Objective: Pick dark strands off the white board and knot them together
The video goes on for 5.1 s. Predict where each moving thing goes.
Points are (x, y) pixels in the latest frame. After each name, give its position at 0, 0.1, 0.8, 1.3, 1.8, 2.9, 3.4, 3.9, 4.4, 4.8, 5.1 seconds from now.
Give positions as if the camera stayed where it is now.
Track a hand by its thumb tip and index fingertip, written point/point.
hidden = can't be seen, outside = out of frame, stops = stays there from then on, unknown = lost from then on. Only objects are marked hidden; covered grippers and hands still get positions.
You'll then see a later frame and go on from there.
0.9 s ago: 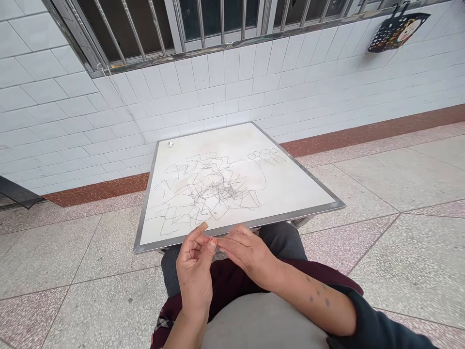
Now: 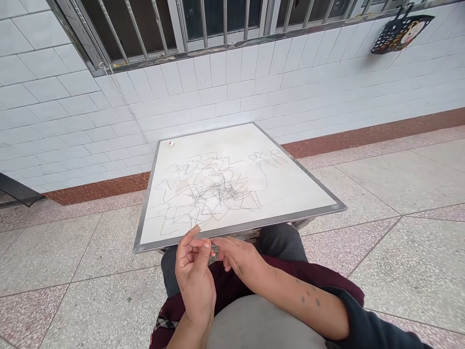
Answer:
thin dark strand: (214, 246) (213, 246) (215, 245) (210, 255) (221, 254) (220, 245) (225, 262) (223, 260) (220, 249) (220, 249) (223, 255)
left hand: (207, 241)/(195, 228) (206, 241)/(194, 229) (189, 238)/(177, 225) (202, 241)/(193, 225) (205, 240)/(203, 225) (217, 244)/(210, 227) (220, 248)/(216, 233) (217, 249)/(214, 234) (217, 250)/(216, 233) (218, 252)/(214, 233) (219, 250)/(210, 230)
right hand: (223, 252)/(208, 247) (223, 252)/(208, 247) (243, 241)/(235, 241) (218, 259)/(210, 259) (220, 249)/(219, 250) (228, 241)/(223, 243) (228, 238)/(224, 238) (226, 240)/(223, 239) (224, 238)/(223, 238) (223, 237)/(223, 239) (220, 239)/(216, 237)

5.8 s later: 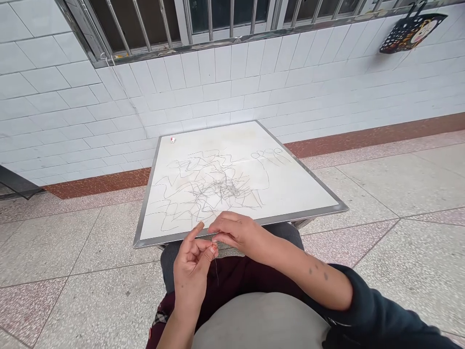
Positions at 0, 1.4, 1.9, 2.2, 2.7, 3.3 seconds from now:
thin dark strand: (216, 256) (201, 248) (199, 250) (200, 248) (221, 236) (226, 232)
left hand: (213, 244)/(203, 224) (195, 243)/(180, 227) (181, 243)/(168, 229) (187, 240)/(173, 227) (215, 229)/(208, 219) (219, 228)/(214, 217)
right hand: (216, 239)/(210, 237) (207, 249)/(204, 250) (218, 249)/(215, 256) (223, 249)/(217, 247) (229, 239)/(224, 241) (235, 233)/(230, 236)

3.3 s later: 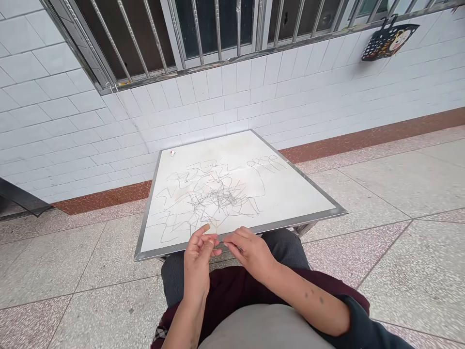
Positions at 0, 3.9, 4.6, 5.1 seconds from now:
left hand: (212, 237)/(208, 227) (188, 269)/(190, 268) stops
right hand: (229, 242)/(225, 245) (253, 206)/(251, 205) (261, 205)/(259, 206) (252, 206)/(255, 207)

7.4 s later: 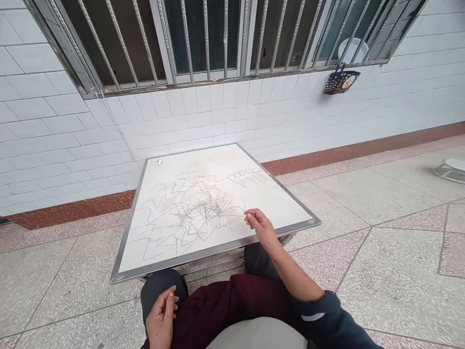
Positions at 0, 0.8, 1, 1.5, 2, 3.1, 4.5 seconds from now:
thin dark strand: (244, 210) (207, 271) (203, 263) (205, 276) (203, 276) (199, 279) (204, 285)
left hand: (173, 293)/(174, 288) (183, 277)/(188, 265) (187, 273)/(188, 260) (198, 282)/(201, 259) (198, 289)/(194, 260) (199, 292)/(172, 257) (196, 284)/(176, 258)
right hand: (248, 214)/(245, 214) (227, 268)/(221, 268) (222, 259)/(217, 256) (215, 273)/(205, 272) (221, 268)/(210, 272) (214, 271)/(208, 273) (205, 268)/(207, 271)

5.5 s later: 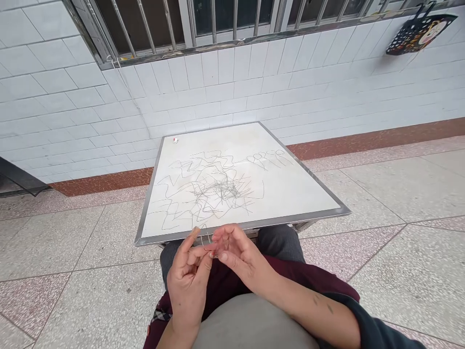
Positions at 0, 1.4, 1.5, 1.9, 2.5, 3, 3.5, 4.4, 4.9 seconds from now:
thin dark strand: (211, 243) (216, 257) (212, 257) (210, 253) (210, 257) (212, 250) (222, 253) (225, 258) (227, 263)
left hand: (211, 253)/(196, 230) (212, 248)/(199, 227) (209, 247)/(194, 226) (206, 245)/(192, 225) (201, 252)/(190, 230) (205, 247)/(187, 224) (219, 253)/(202, 228) (224, 255)/(211, 233) (227, 258)/(213, 233)
right hand: (219, 251)/(215, 239) (214, 256)/(215, 240) (210, 267)/(212, 244) (219, 254)/(206, 253) (228, 256)/(216, 257) (225, 254)/(217, 247) (228, 240)/(222, 242) (232, 240)/(226, 241) (232, 240)/(226, 245)

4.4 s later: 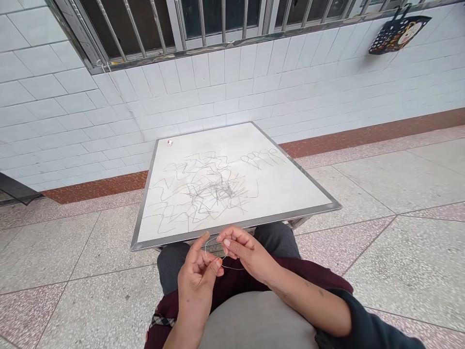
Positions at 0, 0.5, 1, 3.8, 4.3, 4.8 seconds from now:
thin dark strand: (220, 259) (222, 264) (220, 263) (239, 157) (230, 157) hidden
right hand: (226, 241)/(220, 243) (225, 241)/(220, 246) (225, 235)/(215, 243) (240, 159)/(238, 161) (232, 159)/(232, 162) (228, 174)/(226, 174)

